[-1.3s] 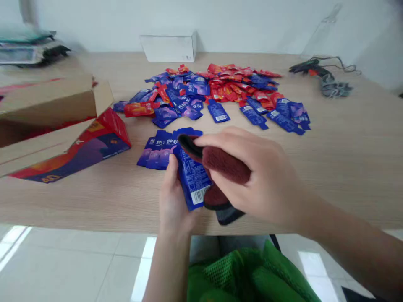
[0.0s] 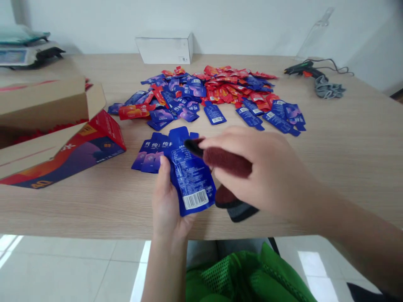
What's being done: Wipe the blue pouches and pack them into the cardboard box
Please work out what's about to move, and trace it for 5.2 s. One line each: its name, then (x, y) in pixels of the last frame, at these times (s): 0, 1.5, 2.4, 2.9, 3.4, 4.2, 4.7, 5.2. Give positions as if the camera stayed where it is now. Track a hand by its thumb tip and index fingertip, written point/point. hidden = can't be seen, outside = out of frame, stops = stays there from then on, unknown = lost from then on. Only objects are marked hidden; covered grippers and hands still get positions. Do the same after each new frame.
maroon cleaning cloth: (227, 170) (240, 102) (240, 102) (240, 102) (240, 102) (244, 77) (233, 157) (239, 161)
blue pouch: (191, 174) (230, 174) (281, 167) (282, 165) (282, 169) stops
blue pouch: (279, 122) (279, 122) (279, 122) (273, 147) (258, 209) (210, 172) (213, 182) (215, 191)
left hand: (165, 154)/(189, 142) (227, 157)/(209, 146) (277, 191)/(288, 181) (278, 191)/(289, 181) (261, 190)/(283, 198) (212, 167)/(229, 163) unknown
right hand: (210, 163)/(200, 160) (238, 134)/(231, 137) (295, 147)/(288, 143) unknown

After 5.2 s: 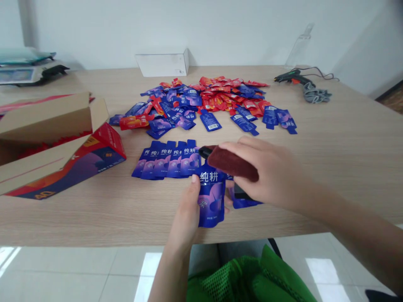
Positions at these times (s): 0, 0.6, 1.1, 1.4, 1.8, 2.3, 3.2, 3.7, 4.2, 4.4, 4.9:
maroon cleaning cloth: (232, 165) (206, 219) (198, 221) (217, 159) (221, 219) (252, 153) (224, 160) (212, 234) (245, 172) (197, 175) (237, 107)
blue pouch: (211, 195) (185, 167) (181, 166) (189, 175) (169, 177) (193, 178) (193, 184) (183, 173) (175, 170) (178, 166) (180, 178)
left hand: (201, 172)/(217, 171) (167, 157)/(190, 147) (165, 157)/(188, 145) (167, 161)/(187, 147) (161, 167)/(167, 150) (190, 169)/(187, 158) (188, 170)/(192, 160) (162, 157)/(183, 147) (161, 158)/(175, 147) (169, 156)/(187, 146) (166, 165)/(180, 160)
right hand: (235, 171)/(218, 149) (215, 226)/(191, 201) (208, 218)/(185, 206) (216, 170)/(196, 150) (230, 221)/(205, 207) (239, 154)/(223, 133) (223, 163)/(206, 147) (219, 229)/(193, 219) (234, 183)/(210, 152) (207, 177)/(187, 160) (236, 108)/(222, 98)

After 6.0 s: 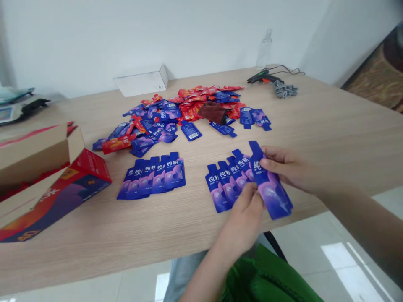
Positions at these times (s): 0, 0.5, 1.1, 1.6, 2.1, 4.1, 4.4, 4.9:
maroon cleaning cloth: (214, 113) (214, 113) (214, 113) (214, 113) (214, 113) (284, 197) (243, 208) (205, 211)
blue pouch: (246, 166) (251, 170) (230, 155) (239, 154) stops
blue pouch: (271, 183) (261, 166) (239, 150) (248, 151) stops
blue pouch: (246, 117) (246, 117) (246, 117) (246, 117) (251, 113) (195, 224) (193, 229) (196, 227)
blue pouch: (217, 189) (216, 180) (206, 159) (207, 164) stops
blue pouch: (229, 184) (229, 176) (215, 156) (218, 162) stops
blue pouch: (239, 176) (242, 174) (224, 157) (229, 160) stops
left hand: (261, 187)/(267, 193) (251, 202)/(245, 175) (232, 173)/(229, 158) (226, 166)/(225, 156) (224, 176)/(230, 175) (192, 215)/(190, 203) (192, 235)/(189, 214) (203, 243)/(199, 219)
right hand: (257, 165)/(253, 165) (253, 157)/(251, 142) (233, 156)/(228, 147) (248, 127)/(242, 120) (245, 115)/(250, 113) (265, 199)/(244, 188) (238, 219)/(228, 206) (201, 205)/(190, 201)

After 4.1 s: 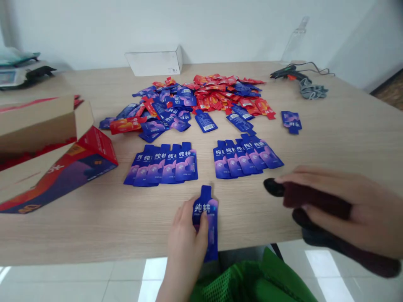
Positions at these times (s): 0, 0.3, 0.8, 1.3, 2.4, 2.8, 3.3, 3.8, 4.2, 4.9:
maroon cleaning cloth: (318, 210) (258, 212) (220, 210) (214, 206) (232, 218) (230, 213) (241, 243) (221, 227) (215, 211) (212, 217)
blue pouch: (206, 222) (206, 228) (207, 225) (207, 223) (207, 222) (202, 215) (202, 217) (204, 213) stops
left hand: (203, 212)/(201, 199) (204, 234)/(203, 211) (215, 243)/(211, 217) (215, 242)/(210, 216) (214, 246)/(210, 214) (212, 243)/(199, 207) (215, 244)/(204, 209) (212, 233)/(199, 204) (217, 237)/(197, 204) (220, 238)/(197, 204)
right hand: (295, 208)/(272, 193) (254, 224)/(244, 208) (217, 203)/(204, 198) (210, 201)/(199, 197) (215, 198)/(205, 196) (215, 196)/(204, 190) (228, 230)/(215, 233) (226, 240)/(205, 219) (216, 212)/(199, 202) (212, 219)/(198, 215)

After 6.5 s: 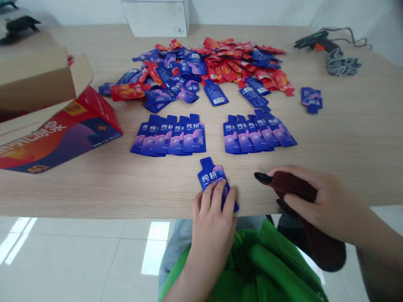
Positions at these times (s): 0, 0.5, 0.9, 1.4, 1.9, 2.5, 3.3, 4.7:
maroon cleaning cloth: (302, 210) (312, 216) (286, 204) (227, 177) (214, 169) (229, 192) (229, 184) (206, 184)
blue pouch: (216, 185) (205, 196) (202, 189) (207, 189) (206, 191) (207, 186) (210, 186) (206, 187)
left hand: (236, 214)/(235, 188) (184, 187)/(188, 182) (204, 205)/(204, 195) (203, 201)/(206, 187) (202, 202)/(205, 189) (201, 201)/(202, 183) (208, 203)/(201, 178) (217, 210)/(195, 176)
right hand: (284, 190)/(268, 176) (291, 189)/(274, 175) (272, 183)/(259, 169) (223, 171)/(210, 159) (217, 167)/(206, 163) (222, 184)/(210, 173) (225, 176)/(212, 168) (210, 183)/(201, 181)

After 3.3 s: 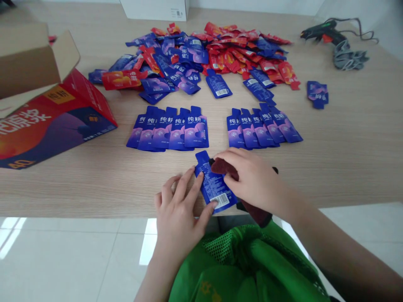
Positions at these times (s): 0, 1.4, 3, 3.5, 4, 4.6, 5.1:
maroon cleaning cloth: (234, 180) (209, 180) (324, 217) (327, 211) (347, 203) (376, 207) (353, 239)
blue pouch: (214, 183) (210, 183) (121, 184) (119, 183) hidden hidden (119, 186)
blue pouch: (218, 85) (218, 85) (218, 85) (218, 85) (221, 82) (218, 75) (222, 190)
left hand: (211, 200)/(203, 174) (220, 207)/(197, 172) (111, 194)/(92, 183) (133, 187)/(108, 176) (222, 75)/(214, 78) (238, 59)/(221, 52) (224, 179)/(213, 166)
right hand: (230, 172)/(215, 164) (214, 180)/(204, 177) (303, 203)/(286, 189) (310, 201)/(291, 186) (330, 205)/(313, 190) (353, 204)/(333, 193) (337, 229)/(309, 212)

